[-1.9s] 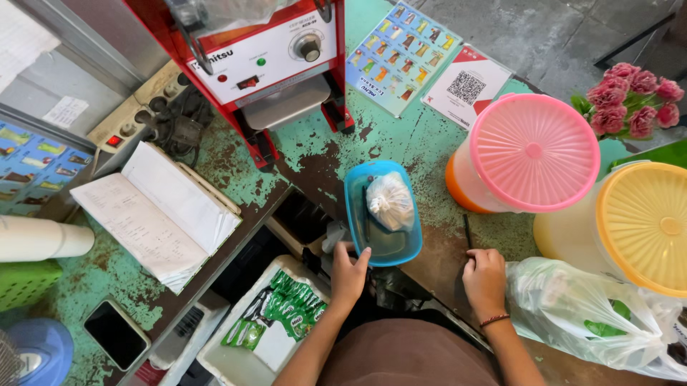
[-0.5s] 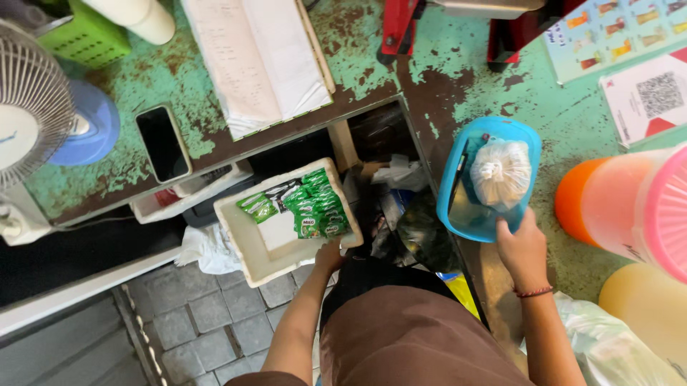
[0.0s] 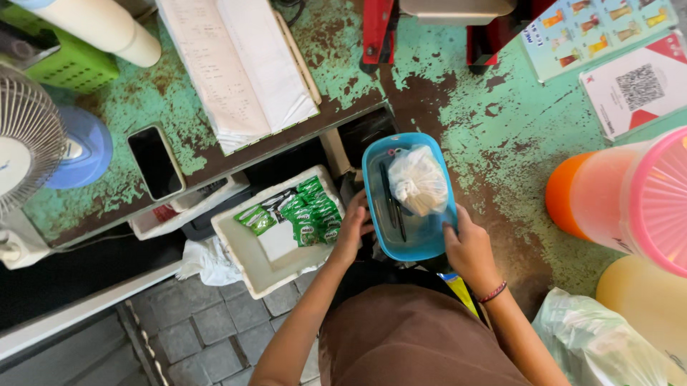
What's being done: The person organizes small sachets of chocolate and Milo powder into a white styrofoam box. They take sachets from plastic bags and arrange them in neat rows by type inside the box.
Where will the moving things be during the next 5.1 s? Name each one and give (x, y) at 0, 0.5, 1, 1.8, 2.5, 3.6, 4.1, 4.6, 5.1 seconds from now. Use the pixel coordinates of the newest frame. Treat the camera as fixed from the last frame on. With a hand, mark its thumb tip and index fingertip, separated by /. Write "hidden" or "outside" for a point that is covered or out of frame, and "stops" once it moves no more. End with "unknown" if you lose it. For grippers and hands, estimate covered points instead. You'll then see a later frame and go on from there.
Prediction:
blue plastic tub: (409, 197) (285, 73) (276, 32) stops
black pen: (386, 195) (261, 88) (263, 49) stops
white styrofoam box: (281, 231) (281, 231) (281, 231) (289, 221) (429, 267) (567, 324) (555, 304) (595, 333) (593, 315)
green Milo sachet: (306, 234) (306, 234) (306, 234) (306, 234) (426, 304) (463, 291) (444, 273) (479, 270) (517, 307)
small bunch of green Milo sachets: hidden hidden hidden hidden (458, 262) (576, 298) stops
pair of dark brown Chocolatos sachets: hidden hidden hidden hidden (429, 195) (532, 226) stops
left hand: (368, 210)/(369, 191) (253, 85)/(257, 76) (278, 169)/(274, 159) (255, 237)/(242, 242) (282, 173)/(264, 165) (446, 264)/(490, 266) (422, 260)/(447, 238) (454, 244)/(475, 237) (476, 261)/(494, 259)
right hand: (446, 224)/(451, 201) (429, 217)/(429, 188) (467, 243)/(467, 225) (351, 225)/(357, 218) outside/(519, 377) outside outside outside outside/(598, 382)

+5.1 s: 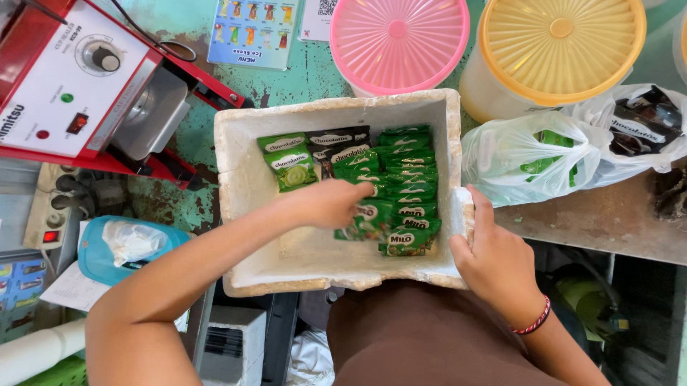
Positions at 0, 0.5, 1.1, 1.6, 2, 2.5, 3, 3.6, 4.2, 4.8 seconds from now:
green Milo sachet: (366, 220) (413, 229) (416, 207) (421, 217) stops
small bunch of green Milo sachets: (360, 172) (360, 172) (360, 172) (360, 172) (360, 172) (360, 172) (360, 172) (369, 195) (375, 179) (373, 180)
pair of dark brown Chocolatos sachets: (325, 163) (325, 163) (325, 163) (325, 163) (325, 163) (325, 163) (325, 163) (332, 162) (340, 160) (344, 156)
left hand: (350, 215)/(362, 198) (399, 255)/(405, 226) (408, 240)/(420, 215) (403, 207)/(408, 187) (418, 213)/(425, 208) (415, 209)/(420, 195) (421, 206)/(427, 194) (360, 197)/(361, 166) (353, 194)/(373, 167) (361, 195)/(367, 169)

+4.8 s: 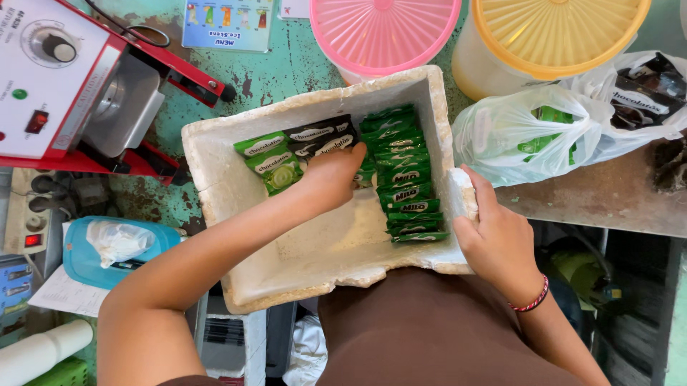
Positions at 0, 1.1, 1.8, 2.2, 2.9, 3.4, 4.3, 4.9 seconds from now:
white styrofoam box: (326, 190) (328, 190) (331, 193) (330, 200) (323, 215) (341, 204) (324, 216) (320, 216)
small bunch of green Milo sachets: (364, 169) (351, 178) (372, 170) (412, 148) (408, 153) stops
pair of dark brown Chocolatos sachets: (331, 147) (329, 157) (329, 157) (329, 157) (329, 157) (329, 157) (322, 173) (329, 211)
left hand: (352, 184)/(357, 156) (317, 165)/(304, 155) (353, 174)/(355, 150) (395, 136)/(414, 103) (342, 308)/(339, 245) (347, 289)/(346, 288) (325, 297)/(337, 290) (320, 292)/(333, 286)
right hand: (466, 221)/(468, 168) (466, 219)/(467, 167) (467, 222)/(472, 168) (469, 222)/(474, 169) (558, 162)/(607, 132) (598, 115)/(622, 101) (327, 163)/(320, 145) (342, 211)/(330, 178)

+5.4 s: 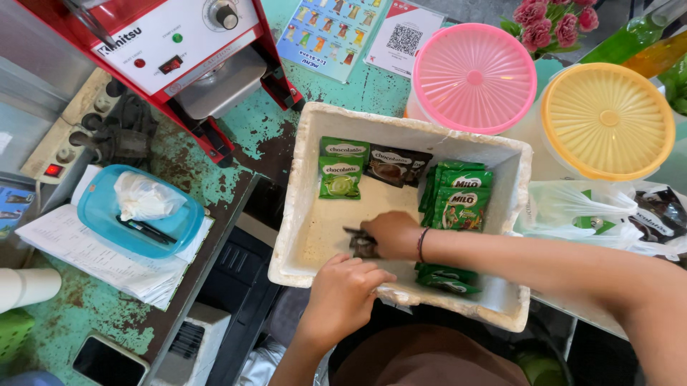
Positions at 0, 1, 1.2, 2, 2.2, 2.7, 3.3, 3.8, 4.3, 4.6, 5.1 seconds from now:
white styrofoam box: (400, 217) (414, 216) (417, 221) (403, 224) (398, 217) (426, 226) stops
pair of dark brown Chocolatos sachets: (363, 243) (402, 182) (399, 190) stops
stack of dark brown Chocolatos sachets: hidden hidden hidden outside (682, 219) (647, 224) (666, 226) (617, 262) (563, 251) (560, 243) (564, 269)
left hand: (373, 288)/(389, 282) (382, 291)/(395, 279) (383, 295)/(396, 283) (368, 296)/(387, 276) (360, 293)/(381, 270) (437, 285)/(444, 242) (456, 275)/(461, 246) (524, 275)/(535, 238) (466, 232)/(475, 228) (473, 228)/(481, 212) (492, 259)/(488, 213)
right hand: (376, 247)/(370, 233) (370, 196)/(372, 192) (341, 219)/(337, 204) (552, 206)/(541, 191) (674, 220)/outside (631, 234)/(653, 221) (659, 236)/(676, 236) (611, 256)/(615, 236) (583, 254)/(611, 241) (583, 268)/(628, 227) (592, 291)/(599, 276)

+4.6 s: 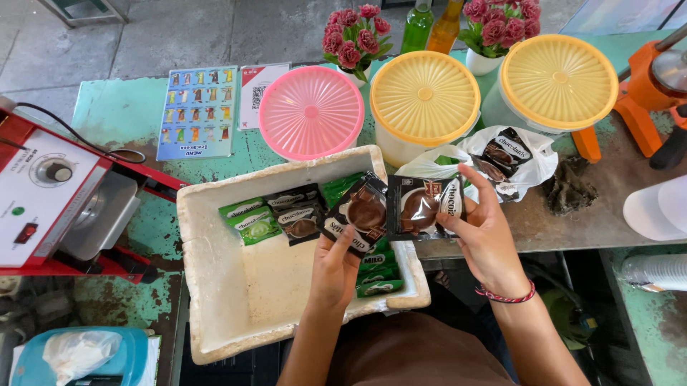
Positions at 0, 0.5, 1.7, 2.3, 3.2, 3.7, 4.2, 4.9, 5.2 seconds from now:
stack of dark brown Chocolatos sachets: (392, 212) (399, 233) (368, 276) (359, 264) (362, 246) (355, 240) (357, 238) (360, 252) (381, 257)
small bunch of dark brown Chocolatos sachets: (502, 153) (502, 153) (502, 153) (504, 146) (466, 191) (381, 234) (410, 192) (367, 253) (389, 260)
left hand: (348, 228)/(351, 211) (372, 246)/(353, 210) (346, 258)/(369, 259) (352, 264)/(364, 248) (361, 250)/(363, 233) (363, 240)/(358, 226) (359, 254)/(358, 229) (376, 266)/(369, 237) (396, 283)/(381, 253)
right hand: (440, 217)/(459, 165) (451, 233)/(450, 218) (454, 263)/(453, 244) (506, 166)/(510, 136) (494, 194)/(487, 185) (396, 251)/(402, 245) (427, 215)/(414, 203) (409, 255)/(419, 207) (387, 273)/(399, 229)

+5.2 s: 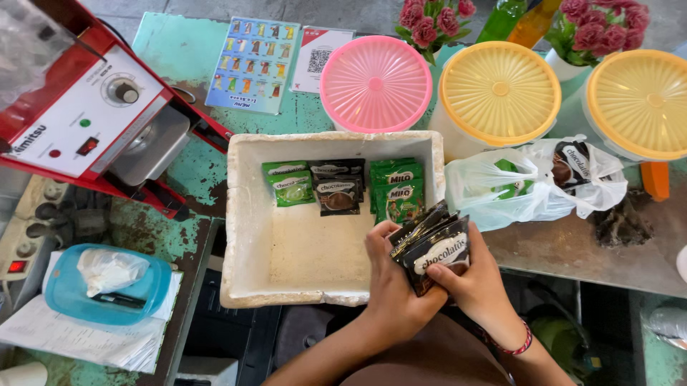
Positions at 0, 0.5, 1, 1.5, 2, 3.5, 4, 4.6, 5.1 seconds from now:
stack of dark brown Chocolatos sachets: (432, 249) (381, 233) (347, 218) (345, 210) (339, 217) (346, 218) stops
small bunch of dark brown Chocolatos sachets: (436, 253) (381, 238) (348, 223) (350, 226) (342, 233) (347, 230) stops
bunch of dark brown Chocolatos sachets: (572, 164) (572, 164) (572, 164) (572, 164) (572, 164) (575, 166) (656, 154) (455, 251) (430, 260)
left hand: (439, 278)/(435, 244) (379, 286)/(387, 175) (355, 238)/(363, 200) (333, 242)/(374, 213) (326, 256)/(365, 230) (324, 218)/(314, 199) (316, 224)/(312, 211) (424, 256)/(438, 240) (401, 252)/(423, 245)
right hand: (428, 266)/(446, 225) (366, 255)/(403, 195) (493, 209)/(525, 164) (573, 254)/(584, 230) (599, 265)/(590, 257) (554, 177)/(579, 163) (648, 166)/(656, 167) (455, 259)/(452, 216) (421, 313)/(413, 204)

